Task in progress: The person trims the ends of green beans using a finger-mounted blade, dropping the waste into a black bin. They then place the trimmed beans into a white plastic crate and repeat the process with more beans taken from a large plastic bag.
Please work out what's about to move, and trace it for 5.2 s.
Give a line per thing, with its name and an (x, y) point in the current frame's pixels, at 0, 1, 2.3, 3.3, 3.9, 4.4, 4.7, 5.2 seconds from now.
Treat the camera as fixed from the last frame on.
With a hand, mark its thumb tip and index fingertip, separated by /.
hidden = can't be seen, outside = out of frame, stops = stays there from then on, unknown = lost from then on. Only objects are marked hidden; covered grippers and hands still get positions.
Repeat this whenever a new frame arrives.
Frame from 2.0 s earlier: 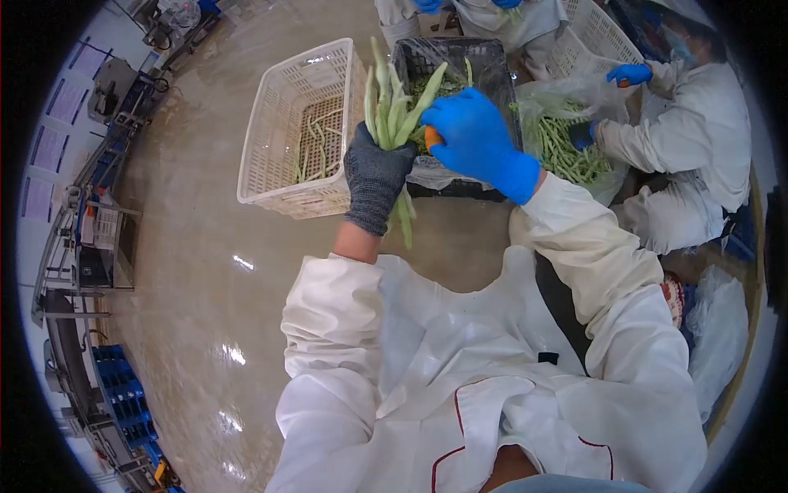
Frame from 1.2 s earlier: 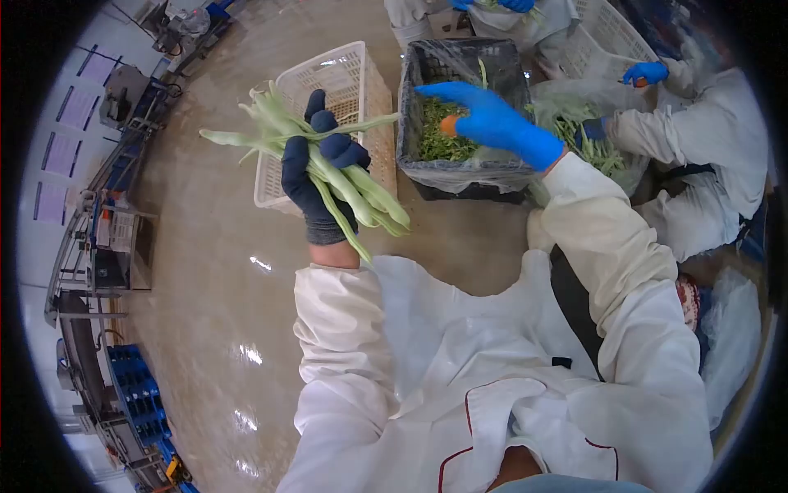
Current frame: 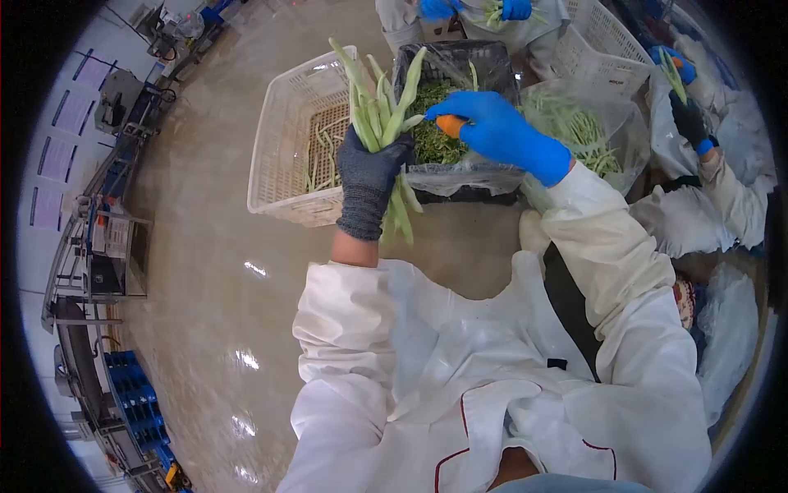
bunch of green beans: (383, 142) (262, 158) (384, 149) (331, 143) (378, 152) (393, 155) (332, 157) (365, 153)
single green bean: hidden hidden hidden hidden hidden (412, 158) (462, 132) hidden
left hand: (410, 139)/(392, 122) (254, 142)/(258, 115) (405, 153)/(405, 142) (338, 124)/(338, 122) (399, 149)/(390, 138) (416, 163)/(415, 148) (340, 140)/(345, 132) (385, 146)/(387, 133)
right hand: (446, 126)/(430, 116) (490, 109)/(497, 107) (448, 92)/(435, 83) (418, 173)/(411, 165) (436, 175)/(433, 171) (432, 107)/(423, 103) (469, 72)/(461, 75) (419, 111)/(397, 90)

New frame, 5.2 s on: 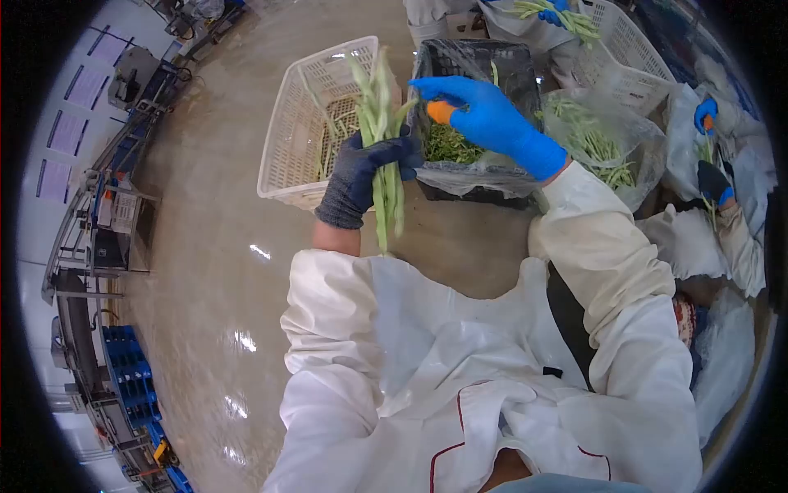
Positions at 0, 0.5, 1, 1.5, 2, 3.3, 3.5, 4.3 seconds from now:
bunch of green beans: (383, 148) (393, 151) (384, 151) (403, 140) (367, 135) (374, 144) (395, 149) (352, 131)
left hand: (404, 143)/(407, 129) (409, 147)/(410, 135) (395, 130)/(402, 124) (419, 124)/(418, 109) (360, 112)/(372, 97) (399, 140)/(396, 126) (423, 157)/(413, 137) (370, 113)/(362, 103)
right hand: (441, 110)/(421, 86) (461, 123)/(453, 110) (464, 108)/(462, 96) (459, 120)/(443, 109) (450, 161)/(432, 159) (458, 94)/(443, 66) (446, 106)/(426, 83) (456, 155)/(444, 149)

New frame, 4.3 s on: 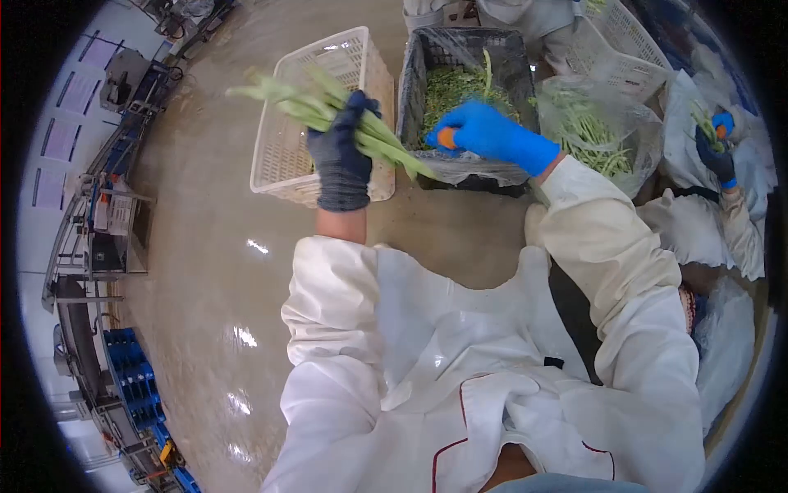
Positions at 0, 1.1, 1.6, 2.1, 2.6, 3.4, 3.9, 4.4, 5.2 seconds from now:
bunch of green beans: (340, 121) (345, 139) (364, 148) (343, 146) (387, 145) (376, 131) (301, 139) (335, 123) (323, 131)
single green bean: hidden hidden (391, 166) (469, 112) (346, 113) hidden hidden hidden hidden
single green bean: hidden hidden hidden hidden hidden hidden hidden (362, 108) (361, 127)
left hand: (358, 102)/(350, 93) (347, 112)/(354, 106) (392, 148)/(397, 135) (363, 132)/(369, 124) (415, 157)/(409, 146) (409, 122)/(391, 107) (296, 113)/(298, 104) (369, 106)/(362, 93) (343, 114)/(337, 103)
right hand: (447, 142)/(435, 136) (421, 184)/(406, 182) (502, 73)/(492, 50) (478, 58)/(472, 54) (432, 125)/(419, 121) (425, 108)/(415, 108) (471, 112)/(451, 90) (419, 156)/(408, 145) (428, 161)/(423, 149)

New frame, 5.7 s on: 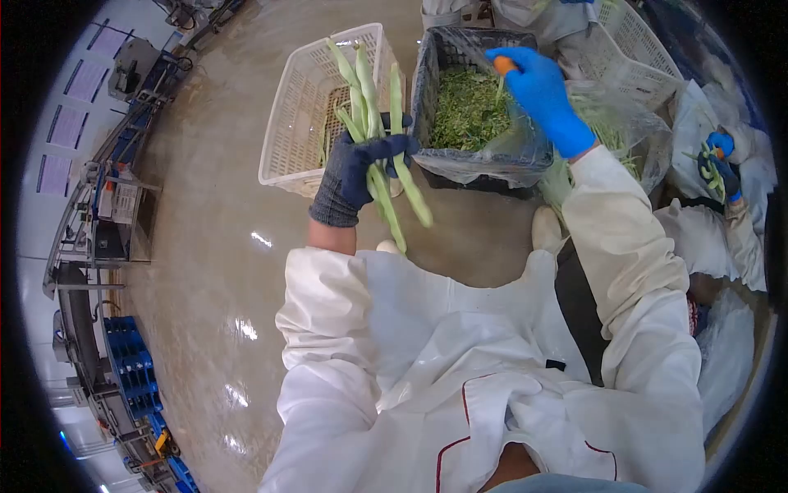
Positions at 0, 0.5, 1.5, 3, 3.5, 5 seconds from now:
bunch of green beans: (369, 139) (405, 143) (353, 139) (361, 122) (407, 123) (404, 125)
single green bean: (399, 148) (433, 149) (484, 119) hidden hidden hidden
left hand: (399, 142)/(405, 121) (436, 156)/(435, 137) (378, 136)/(375, 124) (381, 99)/(390, 100) (433, 132)/(432, 127) (425, 148)/(415, 130)
right hand: (504, 73)/(491, 50) (451, 94)/(436, 101) (503, 78)/(492, 89) (449, 159)/(440, 155) (440, 92)/(427, 78) (468, 123)/(447, 104)

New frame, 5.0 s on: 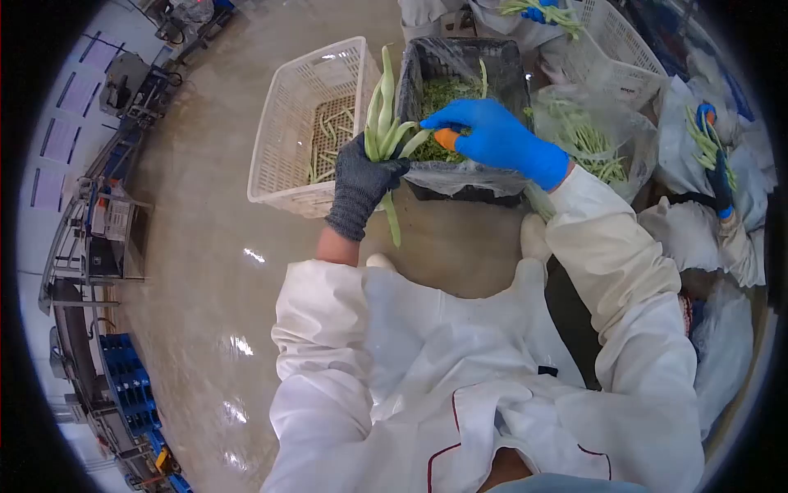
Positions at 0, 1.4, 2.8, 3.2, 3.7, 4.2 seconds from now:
bunch of green beans: (384, 142) (366, 134) (368, 137) (396, 135) (281, 155) (310, 143)
single green bean: hidden hidden hidden hidden (310, 128) (398, 117)
left hand: (405, 163)/(395, 146) (385, 144)/(383, 133) (400, 136)/(389, 120) (428, 130)/(419, 125) (260, 132)/(264, 114) (328, 123)/(322, 102)
right hand: (447, 137)/(425, 120) (467, 90)/(452, 60) (471, 116)/(453, 106) (439, 112)/(428, 107) (516, 122)/(509, 105) (447, 133)/(438, 121)

